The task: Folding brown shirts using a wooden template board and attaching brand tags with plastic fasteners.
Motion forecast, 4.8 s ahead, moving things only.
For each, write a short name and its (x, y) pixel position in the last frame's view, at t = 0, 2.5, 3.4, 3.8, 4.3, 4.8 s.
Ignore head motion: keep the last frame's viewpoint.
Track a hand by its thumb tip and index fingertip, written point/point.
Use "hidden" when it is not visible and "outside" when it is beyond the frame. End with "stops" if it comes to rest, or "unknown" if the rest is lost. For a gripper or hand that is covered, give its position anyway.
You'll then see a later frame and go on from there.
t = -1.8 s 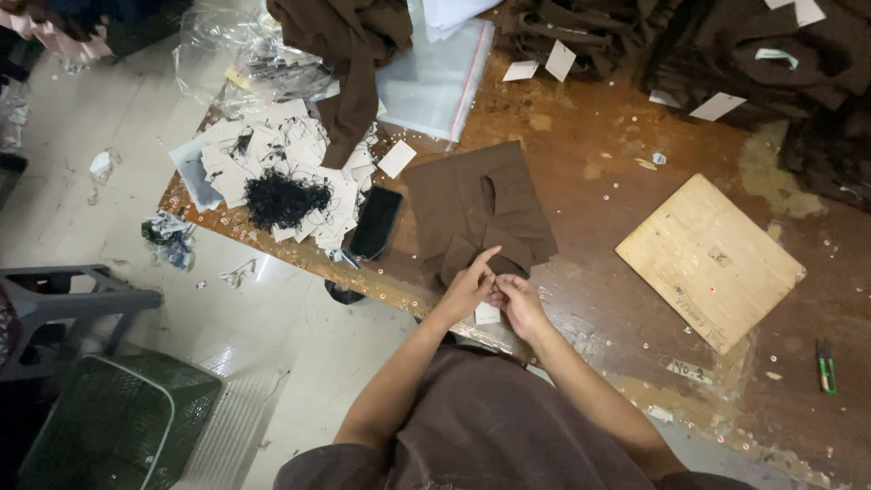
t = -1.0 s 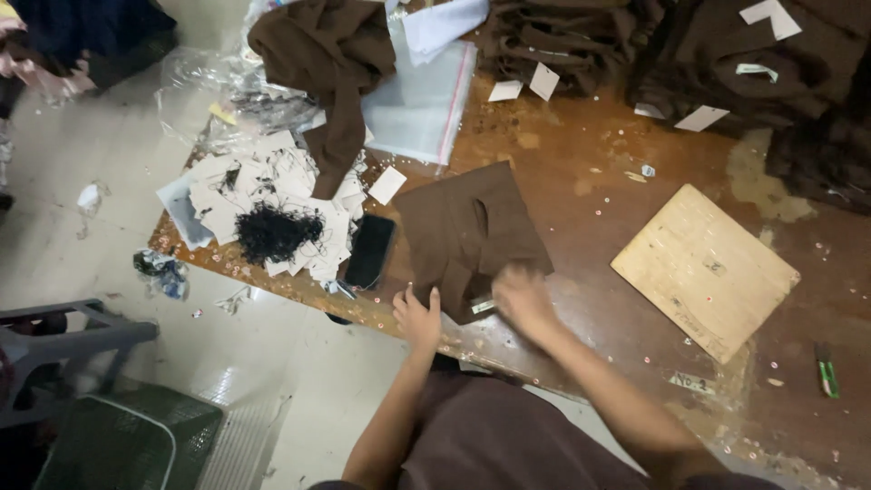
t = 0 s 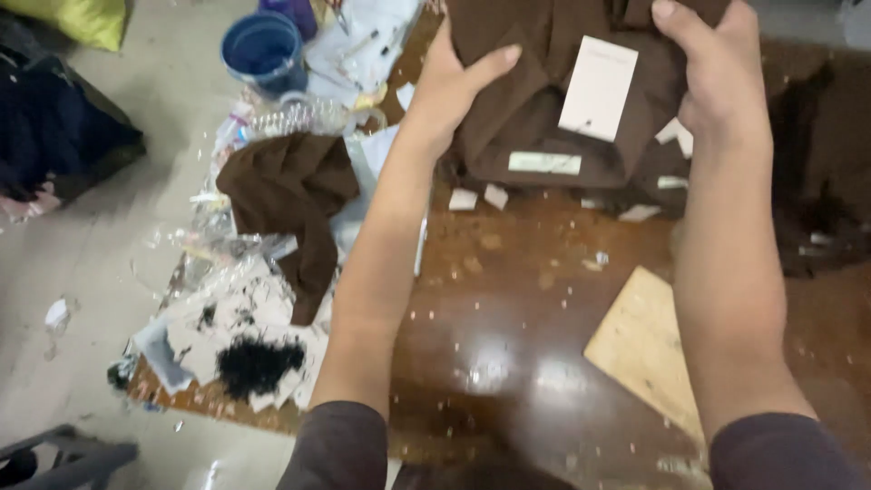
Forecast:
left hand: (515, 60)/(491, 15) (486, 102)/(490, 120) (416, 339)/(420, 334) outside outside outside

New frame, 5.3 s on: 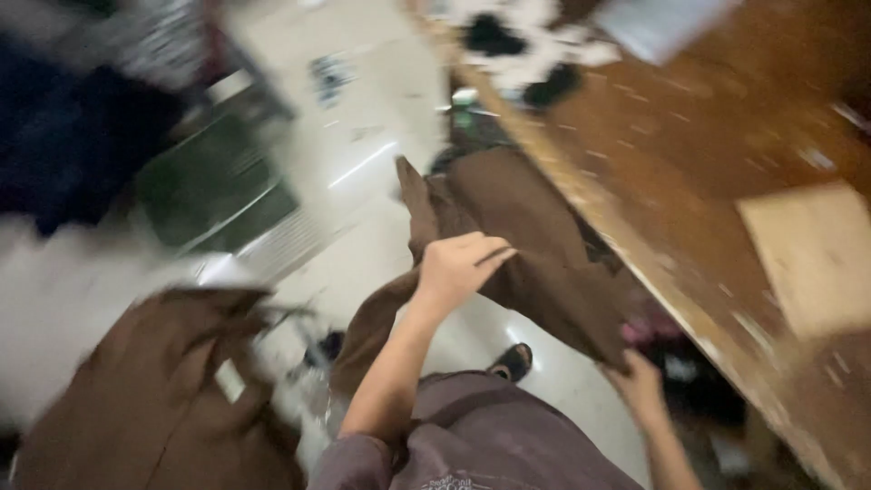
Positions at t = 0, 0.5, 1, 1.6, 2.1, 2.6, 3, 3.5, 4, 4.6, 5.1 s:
brown shirt: (524, 245) (752, 385) (754, 177) (705, 203) (696, 213) (710, 204) (747, 170) (705, 192) (683, 239) (734, 191) (752, 178)
wooden template board: (810, 259) (810, 259) (810, 259) (810, 259) outside outside (644, 162) (625, 125) (620, 100) stops
left hand: (509, 252)/(504, 248) (679, 236)/(673, 239) (579, 123)/(571, 112) (711, 118)/(707, 98) (765, 263)/(782, 245) (674, 161)/(682, 146) (558, 99)/(560, 96) (555, 97)/(549, 87) (527, 200)/(524, 199) (667, 67)/(655, 53) (613, 158)/(595, 160)
right hand: (597, 362)/(608, 354) outside (790, 97)/(819, 73) outside outside outside (718, 130)/(714, 139) (670, 229)/(684, 231) (676, 292)/(660, 274) (785, 255)/(795, 270) (623, 202)/(666, 182)

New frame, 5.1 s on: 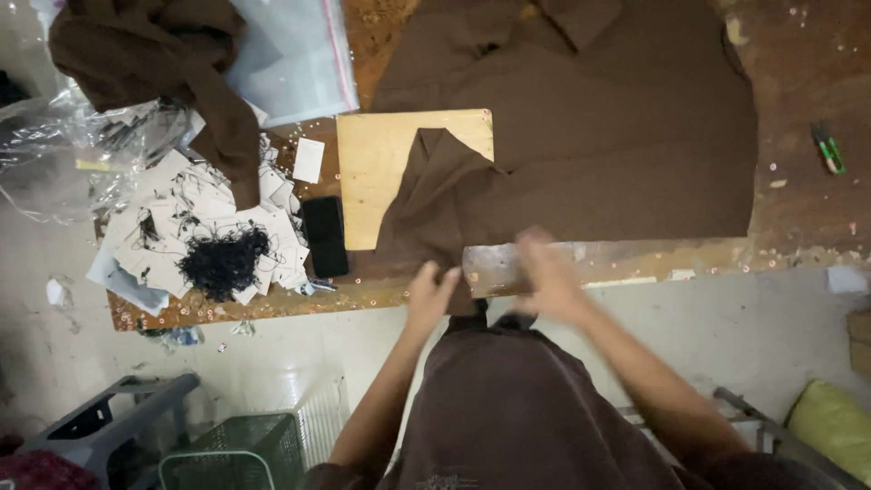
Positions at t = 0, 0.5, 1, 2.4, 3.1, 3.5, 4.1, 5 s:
brown shirt: (572, 136) (588, 112) (571, 113) (538, 193) (539, 194) (546, 174) (532, 182) (423, 210)
wooden template board: (395, 163) (395, 163) (395, 163) (395, 163) (395, 163) (395, 163) (395, 163) (342, 200)
left hand: (459, 272)/(445, 272) (447, 209)/(442, 192) (447, 33)/(408, 24) (432, 215)/(447, 219) (463, 213)/(451, 191) (590, 192)/(586, 170) (656, 225)/(632, 246) (382, 254)/(392, 276)
right hand: (514, 307)/(519, 239) (706, 161)/(671, 155) (661, 4)/outside (537, 332)/(523, 335) (441, 145)/(438, 116) (682, 106)/(681, 84) (675, 99)/(665, 99) (346, 180)/(332, 188)

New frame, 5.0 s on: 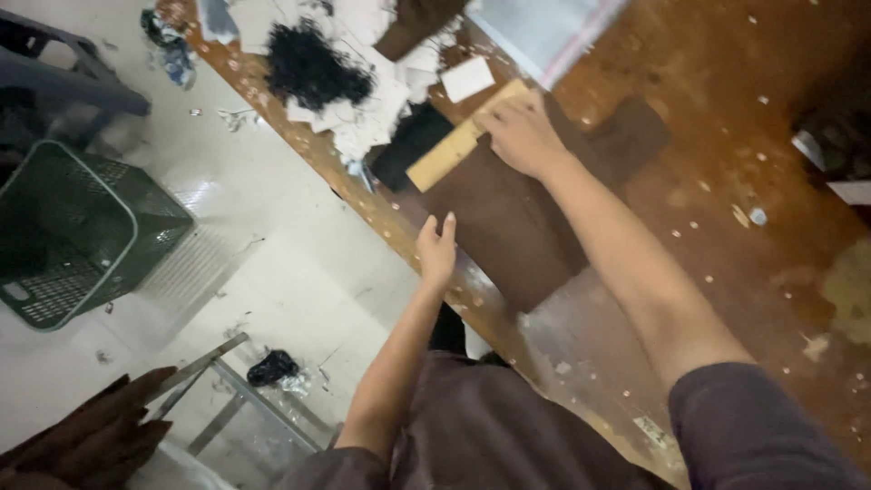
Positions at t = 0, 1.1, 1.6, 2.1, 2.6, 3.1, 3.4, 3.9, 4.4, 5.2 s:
brown shirt: (510, 218) (532, 230) (543, 229) (532, 214) (532, 196) stops
wooden template board: (463, 139) (600, 294) (645, 333) (704, 304) stops
white brand tag: (467, 79) (467, 79) (467, 79) (467, 79) (475, 65) (489, 86) (502, 103) (559, 267) (614, 316) (581, 342)
thin black plastic fastener: hidden hidden hidden hidden (519, 62) (561, 124) (555, 182) (583, 278) (629, 321) (615, 360)
left hand: (448, 214)/(436, 238) (484, 310)/(469, 295) (494, 291)/(476, 279) (463, 162)/(452, 154) (466, 67)/(461, 48) (469, 64)/(472, 60) (492, 126)/(479, 84) (562, 287)/(561, 248) (594, 331)/(617, 339) (571, 351)/(576, 340)
right hand: (497, 134)/(479, 127) (597, 312)/(598, 313) (688, 391)/(692, 390) (546, 158)/(552, 150) (529, 72)/(527, 61) (568, 122)/(574, 116) (565, 195)/(582, 176) (587, 281)/(579, 284) (630, 329)/(621, 325) (635, 363)/(630, 358)

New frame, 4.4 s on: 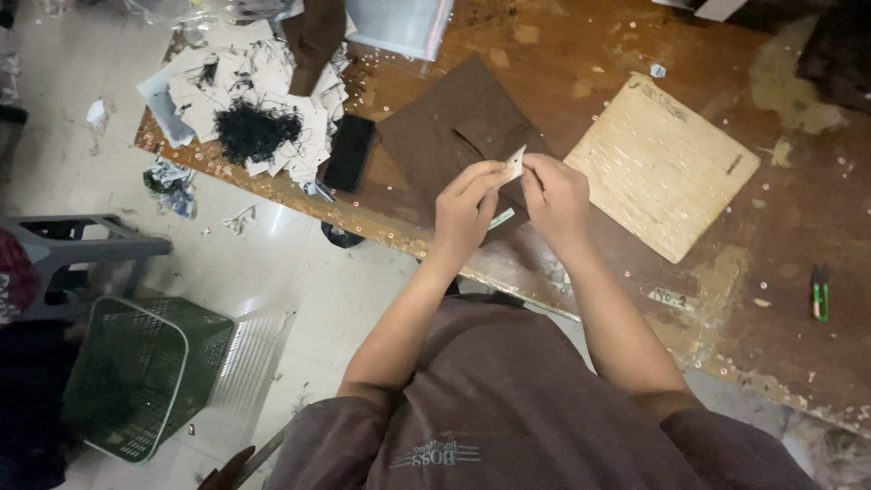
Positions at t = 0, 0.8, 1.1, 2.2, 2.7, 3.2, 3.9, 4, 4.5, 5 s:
white brand tag: (512, 167) (542, 231) (517, 203) (560, 286) (532, 266) (507, 249) stops
thin black plastic fastener: (520, 162) (577, 231) (537, 198) (542, 214) (493, 222) (489, 204) (507, 231) (502, 226) (495, 225) (489, 220)
left hand: (497, 182)/(510, 175) (534, 240)/(533, 229) (523, 205)/(518, 191) (499, 226)/(496, 214) (492, 213)/(498, 210) (477, 191)/(478, 187) (495, 219)/(502, 193) (495, 221)/(506, 196) (488, 222)/(497, 197) (491, 214)/(489, 194)
right hand: (524, 168)/(517, 170) (593, 224)/(590, 224) (541, 200)/(544, 188) (553, 216)/(555, 207) (499, 222)/(494, 219) (527, 240)/(520, 230) (515, 235)/(517, 234) (508, 229)/(509, 225) (499, 223)/(498, 220) (498, 217)/(497, 218)

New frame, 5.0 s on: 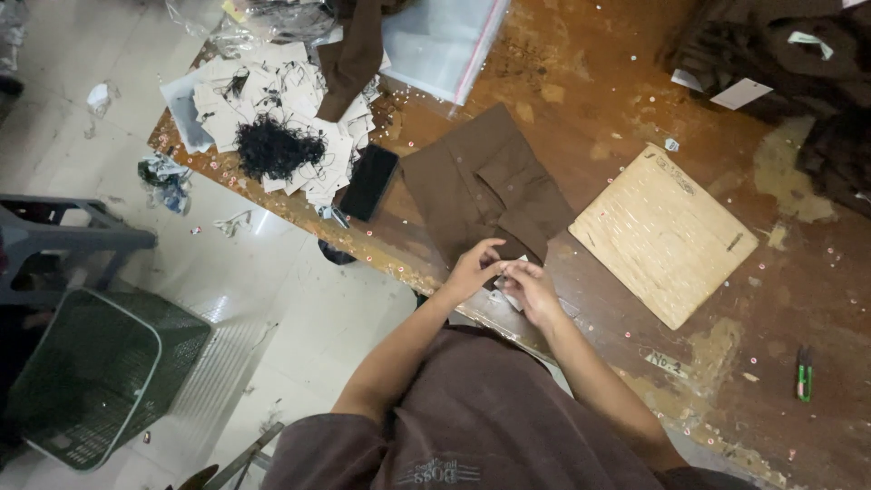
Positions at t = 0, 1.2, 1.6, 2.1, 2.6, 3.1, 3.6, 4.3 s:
brown shirt: (486, 191) (810, 36) outside hidden hidden hidden hidden hidden
white brand tag: (512, 295) (746, 141) hidden hidden hidden hidden hidden hidden
brown shirt: hidden hidden hidden hidden outside outside outside (644, 444)
left hand: (503, 264)/(504, 243) (782, 62)/(752, 28) outside (491, 248)/(483, 221) outside outside outside (529, 381)/(535, 375)
right hand: (509, 266)/(507, 267) (854, 35)/outside outside (487, 257)/(481, 228) outside outside (190, 409)/(182, 413) outside

